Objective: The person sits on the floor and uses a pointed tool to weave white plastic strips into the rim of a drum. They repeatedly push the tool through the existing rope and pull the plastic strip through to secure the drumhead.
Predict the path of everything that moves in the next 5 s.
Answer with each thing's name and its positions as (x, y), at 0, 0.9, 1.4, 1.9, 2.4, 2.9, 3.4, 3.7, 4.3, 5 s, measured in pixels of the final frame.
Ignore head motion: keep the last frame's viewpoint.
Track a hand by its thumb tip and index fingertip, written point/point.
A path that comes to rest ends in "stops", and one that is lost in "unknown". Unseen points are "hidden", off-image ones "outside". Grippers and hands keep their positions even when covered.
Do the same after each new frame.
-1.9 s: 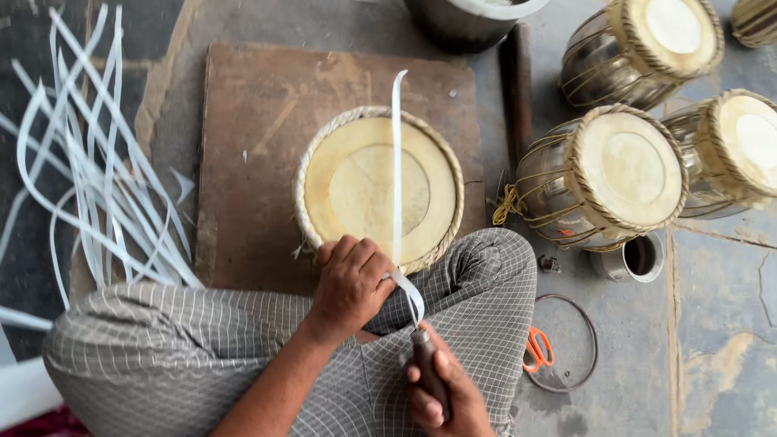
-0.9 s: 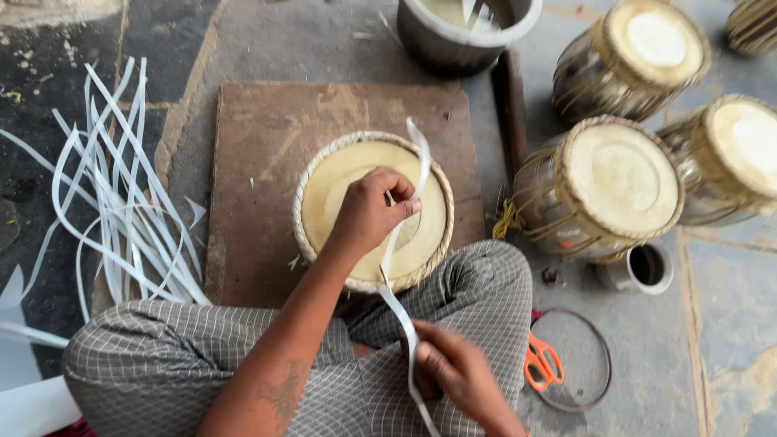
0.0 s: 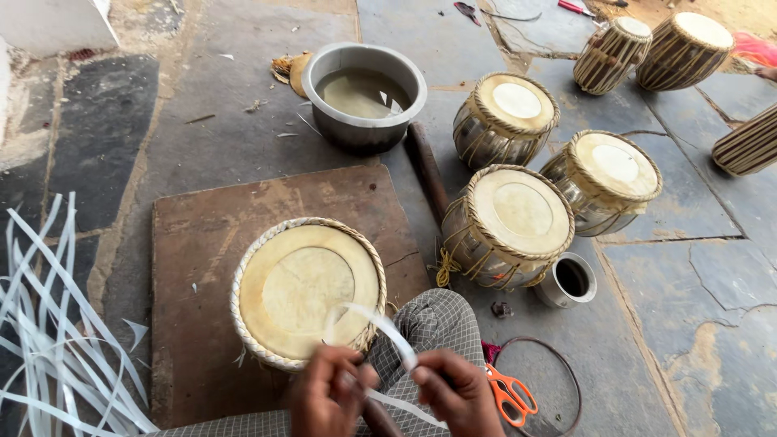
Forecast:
white plastic strip: (370, 316) (349, 349) (322, 362) (330, 359) (329, 360) (330, 361) (333, 369) (339, 374) (340, 375) (339, 383)
left hand: (371, 367)/(352, 351) (386, 395)/(380, 382) (303, 344)/(293, 359) (314, 349)/(300, 370) (315, 348)/(301, 367) (320, 346)/(306, 354) (337, 353)/(321, 343) (331, 358)/(324, 353) (331, 387)/(320, 359) (330, 377)/(324, 367)
right hand: (418, 373)/(412, 367) (387, 396)/(399, 344) (408, 392)/(403, 366) (378, 432)/(379, 381) outside/(370, 405) outside/(367, 410) outside/(345, 415) outside (379, 393)/(382, 404) (359, 389)/(358, 403)

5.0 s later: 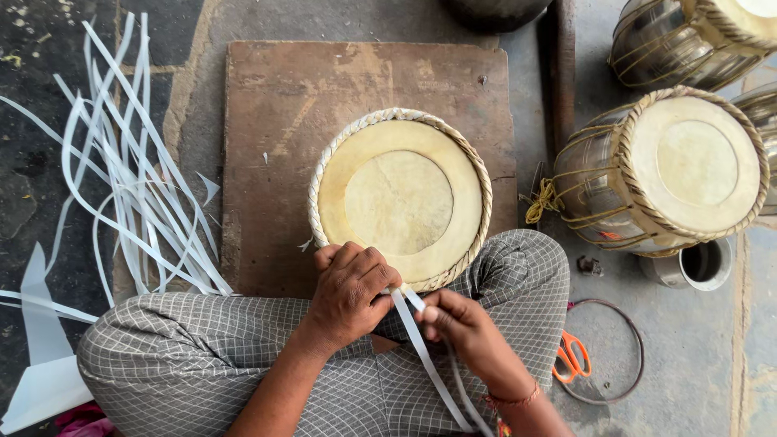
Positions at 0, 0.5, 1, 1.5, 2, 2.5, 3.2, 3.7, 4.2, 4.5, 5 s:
metal drum with cream head and white-woven rim: (401, 200) (393, 203) (379, 191) (371, 180) (361, 173) (366, 172) (380, 160) (370, 167) (362, 167) (353, 161) (350, 154)
awl with dark wooden handle: hidden hidden (478, 431) (434, 233) (442, 196) (468, 122) (491, 54) (508, 128) (470, 90) (428, 25) outside
white plastic strip: (406, 299) (413, 305) (345, 74) (332, 86) (365, 75) (367, 93) (345, 97) (340, 95) (366, 90) (371, 91) (364, 88)
left hand: (397, 291)/(396, 282) (387, 281)/(389, 272) (349, 111)/(334, 138) (351, 140)/(345, 126) (371, 137)/(359, 134) (388, 127)/(364, 138) (356, 124)/(336, 136) (353, 119)/(332, 136) (384, 112)/(372, 127) (389, 114)/(379, 136) (393, 118)/(383, 138)
right hand: (425, 310)/(420, 321) (627, 364)/(593, 336) (496, 435)/(479, 419) (444, 257)/(444, 205) (470, 223)/(508, 176) (392, 299)/(379, 286) (471, 63)/(483, 24) (496, 136)/(506, 98) (482, 111)/(565, 22) outside outside

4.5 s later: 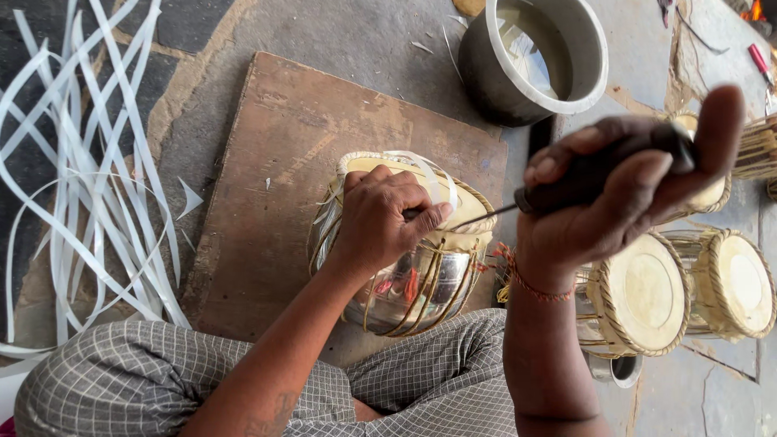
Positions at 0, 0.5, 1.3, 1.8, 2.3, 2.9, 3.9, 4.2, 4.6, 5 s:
awl with dark wooden handle: (571, 182) (498, 111) (566, 206) (558, 303) (514, 294) (514, 300) (509, 278) (509, 279) (477, 297) (444, 342)
white plastic strip: (435, 178) (428, 173) (485, 189) (502, 202) (452, 172) (453, 170) (446, 167) (444, 169) (430, 177) (451, 191)
left hand: (453, 210)/(424, 219) (458, 216)/(427, 222) (455, 214)/(437, 224) (460, 217)/(438, 223) (463, 250)/(421, 201) (461, 239)/(418, 200) (458, 237)/(416, 203) (455, 243)/(420, 209) (452, 240)/(425, 217) (448, 252)/(443, 241)
right hand: (662, 169)/(716, 118) (505, 79)/(529, 28) (594, 247)/(653, 204) (590, 373)/(636, 342) (524, 338)/(551, 330) (513, 338)/(532, 301) (535, 300)/(530, 269) (521, 309)/(521, 267) (464, 321)/(490, 278) (410, 348)/(446, 291)

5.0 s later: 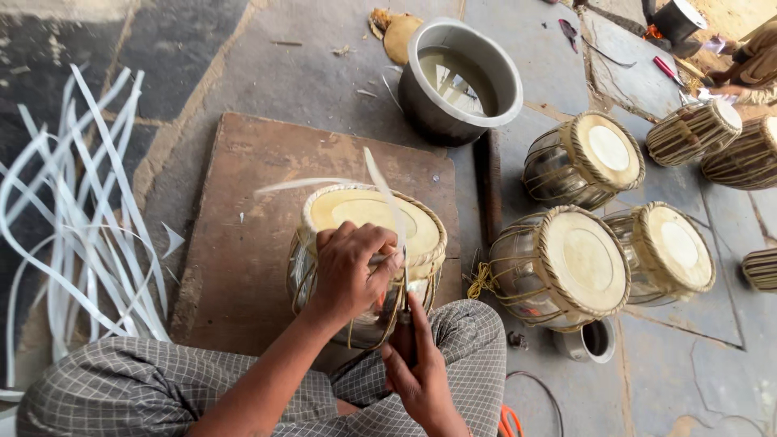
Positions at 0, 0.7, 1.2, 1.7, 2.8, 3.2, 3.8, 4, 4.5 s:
metal drum with cream head and white-woven rim: (368, 261) (381, 273) (383, 275) (387, 278) (379, 273) stops
awl with dark wooden handle: (406, 330) (438, 377) (438, 377) (438, 377) (405, 368) hidden hidden hidden hidden
white plastic strip: (391, 206) (407, 299) (405, 245) (389, 278) (374, 265) (383, 259) (399, 291) (401, 284) (402, 314)
left hand: (398, 256)/(392, 247) (390, 290)/(393, 282) (392, 281)/(394, 275) (406, 300)/(407, 290) (411, 299)/(402, 290) (406, 298)/(405, 282) (400, 309)/(415, 301) (393, 306)/(406, 296) (395, 302)/(390, 278)
right hand: (385, 348)/(411, 293) (483, 383)/(453, 385) (448, 284)/(453, 276) (413, 306)/(419, 284) (377, 377)/(401, 345) outside/(405, 414) (397, 414)/(407, 410) (410, 405)/(424, 397) (404, 386)/(415, 376)

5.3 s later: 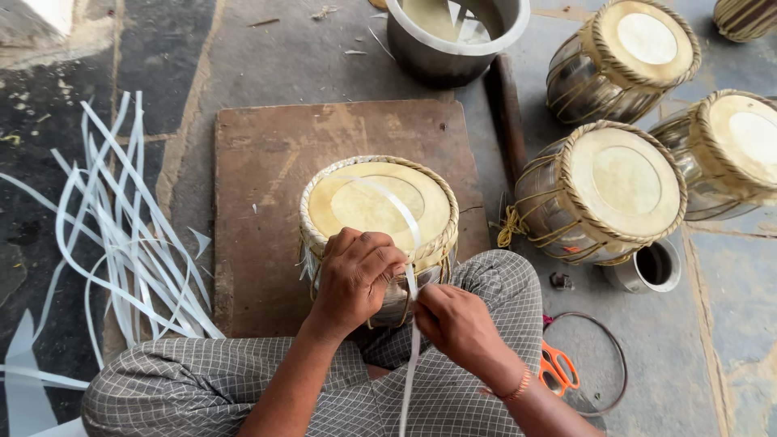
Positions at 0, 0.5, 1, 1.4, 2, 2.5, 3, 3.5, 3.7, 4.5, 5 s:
metal drum with cream head and white-woven rim: (379, 235) (365, 233) (369, 236) (375, 232) (371, 226) (367, 232) (367, 227) (358, 231) stops
awl with dark wooden handle: hidden hidden hidden (501, 320) (480, 311) (478, 305) (453, 294) (416, 311) (413, 318) (413, 289) (400, 291)
white plastic strip: (412, 277) (402, 263) (403, 269) (410, 273) (412, 277) (402, 283) (398, 278) (383, 234) (377, 223) (363, 212) (359, 212)
left hand: (407, 262)/(402, 258) (398, 243)/(381, 226) (403, 244)/(383, 222) (414, 254)/(392, 222) (425, 256)/(397, 227) (431, 263)/(386, 235) (422, 250)/(383, 221) (403, 238)/(371, 220) (399, 239)/(371, 221) (366, 224)/(362, 222) (363, 229)/(359, 225)
right hand: (415, 311)/(429, 310) outside/(451, 432) outside/(442, 430) (502, 360)/(502, 307) (486, 340)/(491, 285) (480, 330)/(484, 283) (453, 317)/(455, 272) (411, 319)/(409, 277) (428, 313)/(404, 295) (418, 301)/(413, 265) (395, 310)/(408, 261)

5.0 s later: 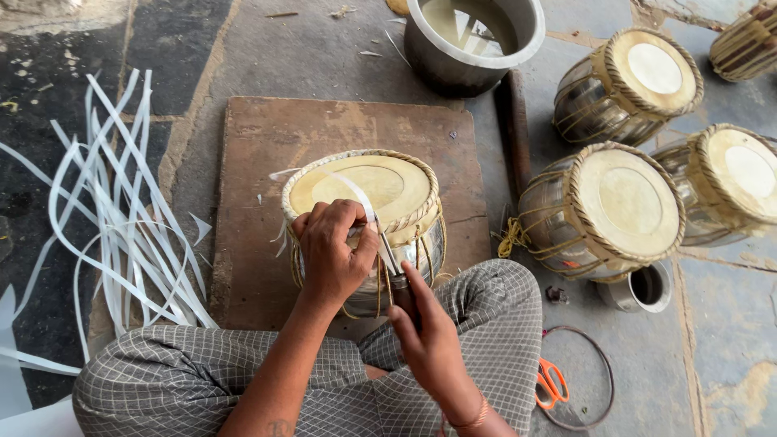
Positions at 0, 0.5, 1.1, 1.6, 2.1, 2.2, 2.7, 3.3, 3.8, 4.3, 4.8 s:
metal drum with cream head and white-woven rim: (364, 231) (378, 231) (382, 239) (385, 233) (381, 229) (380, 230) (378, 234) (381, 232) (386, 233) (389, 233) (383, 229)
awl with dark wooden handle: (401, 289) (422, 321) (422, 321) (422, 321) (422, 321) (419, 313) (412, 308) hidden hidden hidden hidden
white plastic strip: (367, 209) (453, 239) (468, 290) (386, 247) (377, 231) (376, 231) (388, 241) (412, 282) (410, 280) (417, 291) (424, 290)
left hand: (370, 226)/(365, 221) (408, 257)/(409, 252) (397, 251)/(387, 249) (420, 264)/(410, 234) (400, 239)/(392, 235) (399, 240)/(392, 235) (413, 251)/(402, 245) (408, 262)/(411, 249) (410, 263)/(409, 249) (412, 267)/(414, 251) (409, 267)/(405, 252)
right hand: (393, 308)/(410, 261) (444, 254)/(418, 255) (577, 359)/(562, 365) (419, 252)/(422, 235) (434, 286)/(443, 272) (413, 314)/(428, 292) (399, 330)/(415, 289) (500, 406)/(501, 383) (449, 361)/(455, 341) (432, 277)/(446, 270) (474, 376)/(489, 375)

